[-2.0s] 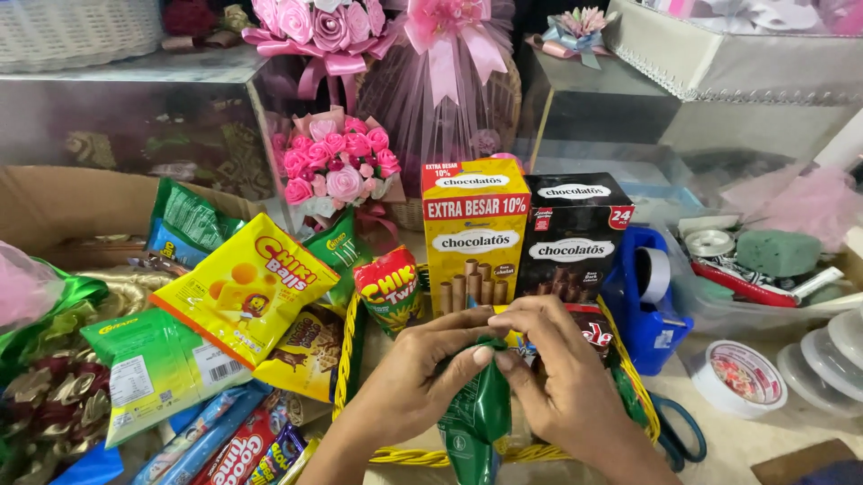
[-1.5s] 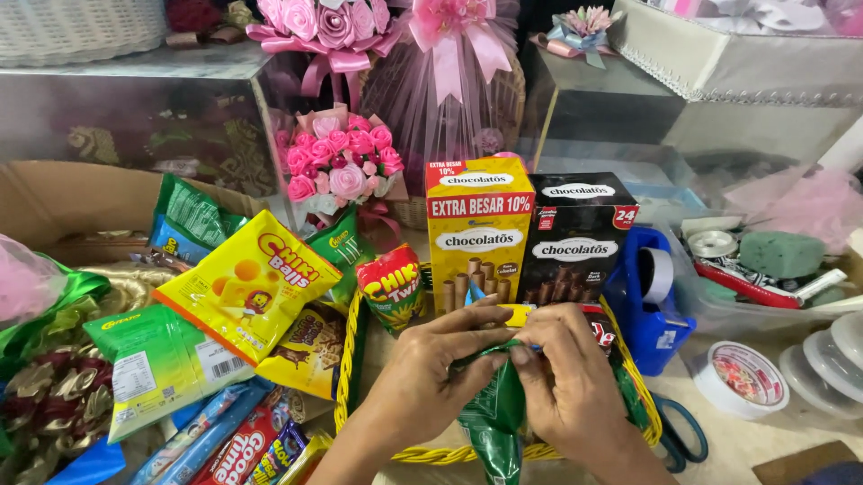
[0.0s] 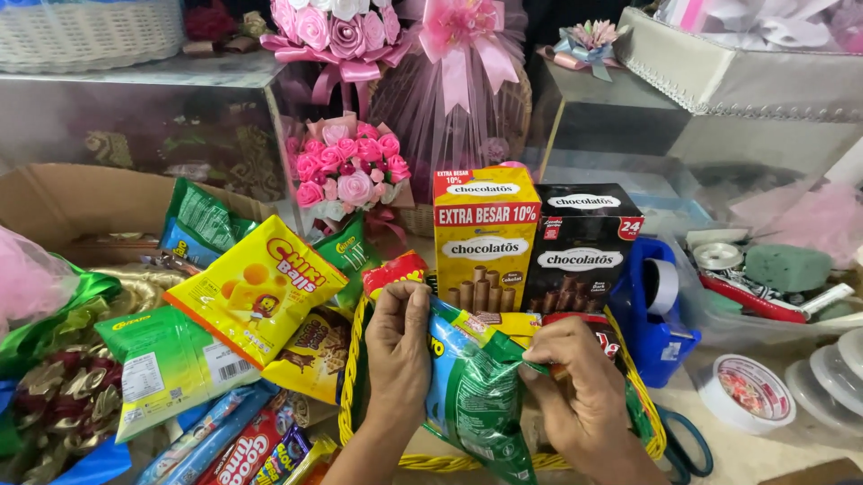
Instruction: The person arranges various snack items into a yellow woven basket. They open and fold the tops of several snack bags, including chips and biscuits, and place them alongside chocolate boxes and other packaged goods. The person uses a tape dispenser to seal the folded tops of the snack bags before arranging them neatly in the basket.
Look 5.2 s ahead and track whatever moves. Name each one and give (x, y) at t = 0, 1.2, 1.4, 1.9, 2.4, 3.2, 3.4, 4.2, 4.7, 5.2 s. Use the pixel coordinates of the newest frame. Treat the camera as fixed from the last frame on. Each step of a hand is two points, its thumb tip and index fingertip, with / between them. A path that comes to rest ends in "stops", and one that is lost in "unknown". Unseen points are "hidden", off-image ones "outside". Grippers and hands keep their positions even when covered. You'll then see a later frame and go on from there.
green and blue Taro snack bag: (477, 388) (505, 416) (504, 421) (511, 423) (511, 415) (516, 414) (526, 420) (492, 369) (479, 373) (484, 386)
left hand: (418, 294)/(429, 296) (492, 360)/(505, 350) (484, 362)/(504, 356) (504, 354)/(503, 346) (500, 354)/(496, 348) (503, 359)/(505, 356) (509, 365)/(507, 355) (465, 339)/(469, 331) (428, 334)/(428, 323) (455, 338)/(458, 329)
right hand: (529, 364)/(529, 359) (527, 357)/(523, 354) (531, 361)/(515, 360) (525, 354)/(512, 357) (513, 350)/(513, 346) (521, 350)/(524, 360) (524, 356)/(530, 369) outside outside (749, 370)/(733, 347)

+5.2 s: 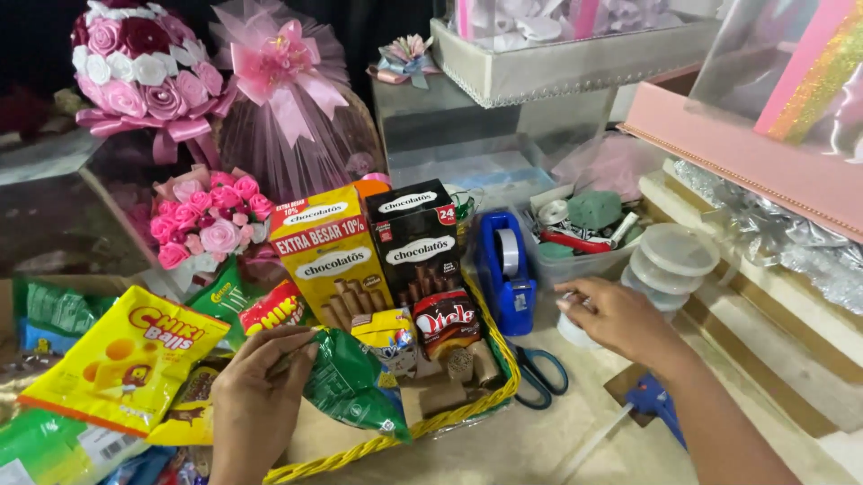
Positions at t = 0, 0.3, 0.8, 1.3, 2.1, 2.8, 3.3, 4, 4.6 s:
green and blue Taro snack bag: (348, 384) (336, 372) (319, 362) (317, 364) (329, 367) (328, 371) (339, 372) (346, 383) (365, 394)
left hand: (311, 352)/(315, 343) (297, 338)/(303, 332) (283, 330)/(288, 322) (281, 330)/(288, 323) (296, 332)/(301, 323) (295, 334)/(303, 325) (308, 333)/(312, 325) (322, 335)/(326, 323) (342, 345)/(345, 334)
right hand: (560, 302)/(555, 287) (521, 274)/(544, 301) (523, 268)/(539, 294) (525, 274)/(529, 279) (531, 286)/(537, 298) (526, 299)/(528, 306) (526, 296)/(532, 310) (517, 307)/(524, 320) (364, 360)/(375, 373)

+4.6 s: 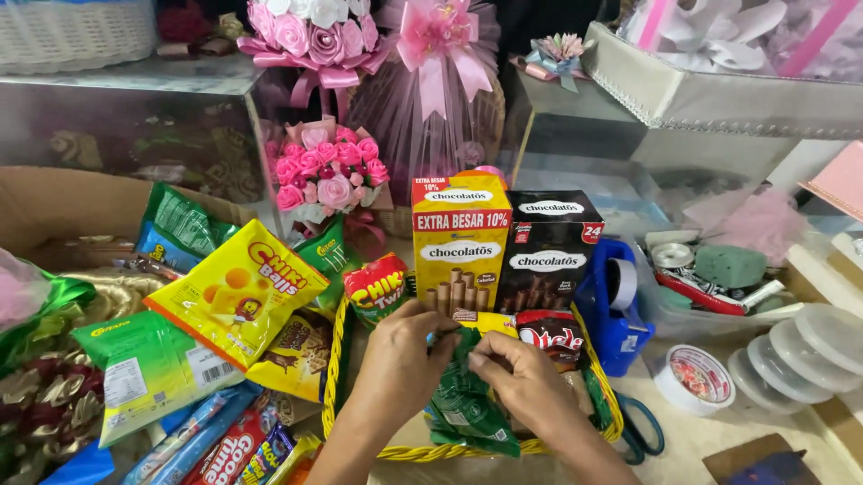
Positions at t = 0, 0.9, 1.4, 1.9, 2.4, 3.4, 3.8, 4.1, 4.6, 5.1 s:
green and blue Taro snack bag: (465, 393) (454, 399) (456, 389) (463, 358) (466, 358) (503, 379) (502, 382) (495, 378) (517, 367) (534, 337)
left hand: (453, 336)/(455, 325) (457, 342)/(438, 340) (455, 344)/(436, 350) (442, 316)/(430, 330) (427, 307)/(424, 322) (469, 338)/(468, 329) (477, 350)/(472, 328) (470, 342)/(465, 325) (457, 310)/(468, 306) (472, 359)/(473, 289)
right hand: (470, 357)/(478, 374) (463, 361)/(461, 365) (460, 366)/(483, 347) (457, 391)/(480, 320) (477, 399)/(489, 329) (555, 370)/(526, 332) (559, 366)/(529, 331) (552, 370)/(521, 333) (593, 356)/(554, 330) (613, 300)/(596, 283)

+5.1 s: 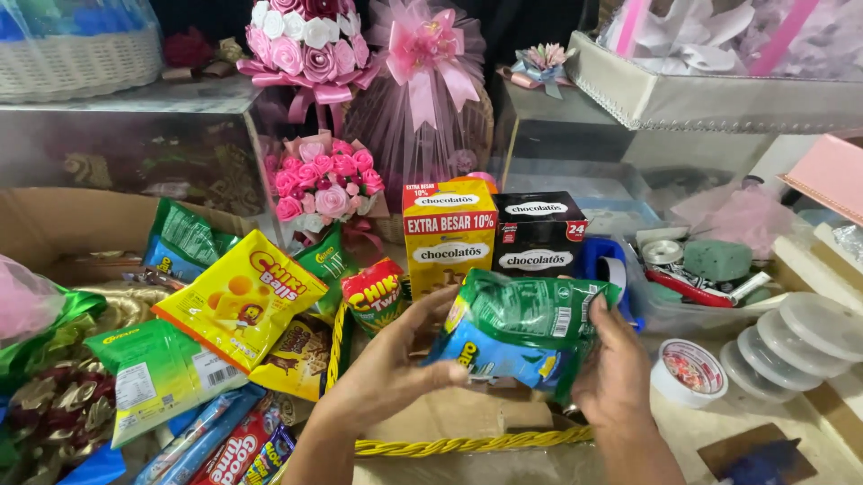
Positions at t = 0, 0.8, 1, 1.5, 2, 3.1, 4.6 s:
green and blue Taro snack bag: (519, 333) (477, 370) (489, 379) (487, 377) (499, 372) (475, 376) (468, 391)
left hand: (457, 354)/(458, 289) (469, 378)/(473, 325) (470, 384)/(485, 341) (473, 355)/(488, 332) (486, 355)/(502, 341) (485, 404)/(496, 373) (463, 372)/(480, 354)
right hand: (595, 296)/(580, 280) (513, 333)/(497, 294) (514, 323)/(499, 297) (507, 316)/(494, 296) (516, 310)/(509, 302) (513, 389)/(494, 367) (498, 375)/(486, 361)

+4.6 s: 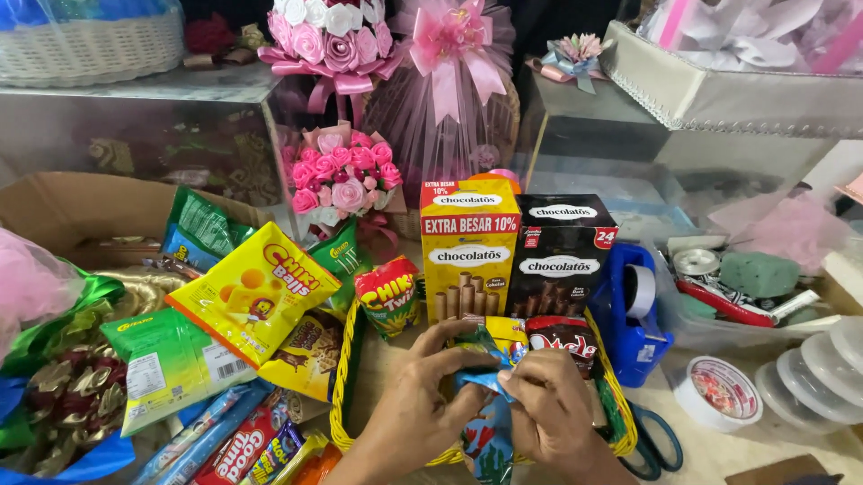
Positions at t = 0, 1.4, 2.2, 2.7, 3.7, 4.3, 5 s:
green and blue Taro snack bag: (483, 404) (493, 389) (492, 395) (488, 406) (492, 416) (483, 396) (477, 392)
left hand: (478, 383)/(497, 365) (493, 394)/(496, 380) (490, 387)/(494, 352) (483, 379)/(487, 347) (493, 381)/(496, 357) (485, 373)/(486, 346) (474, 370)/(477, 351)
right hand: (515, 390)/(503, 373) (521, 390)/(516, 318) (510, 374)/(484, 309) (503, 372)/(492, 327) (517, 374)/(504, 367) (503, 361)/(502, 363) (578, 342)/(570, 337)

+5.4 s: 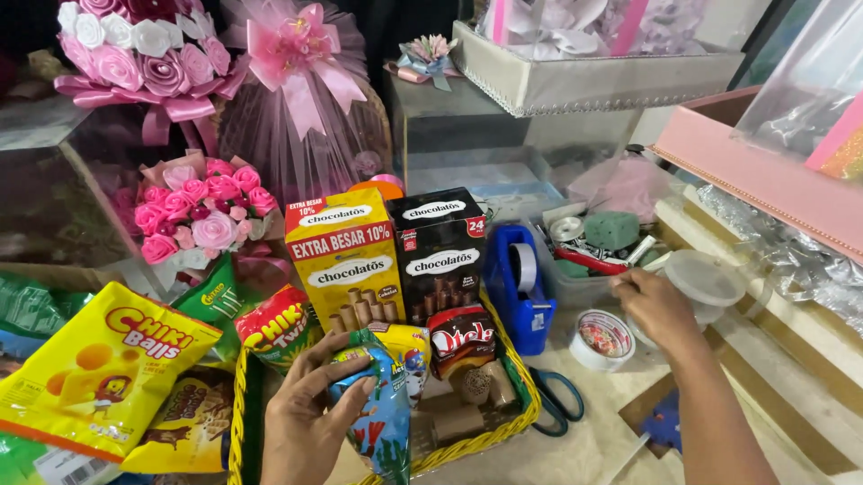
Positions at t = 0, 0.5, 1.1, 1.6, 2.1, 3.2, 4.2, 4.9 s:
green and blue Taro snack bag: (378, 404) (351, 397) (357, 407) (355, 403) (355, 402) (353, 399) (362, 399) (356, 384)
left hand: (368, 381)/(366, 360) (334, 376)/(336, 351) (341, 376)/(346, 351) (340, 377)/(347, 352) (339, 376)/(346, 355) (339, 368)/(342, 346) (363, 379)/(361, 365) (366, 380)/(363, 369)
right hand: (615, 282)/(612, 289) (544, 285)/(556, 317) (537, 291)/(543, 312) (551, 293)/(550, 299) (547, 314)/(554, 326) (539, 330)/(552, 351) (377, 390)/(385, 411) (386, 397)/(387, 404)

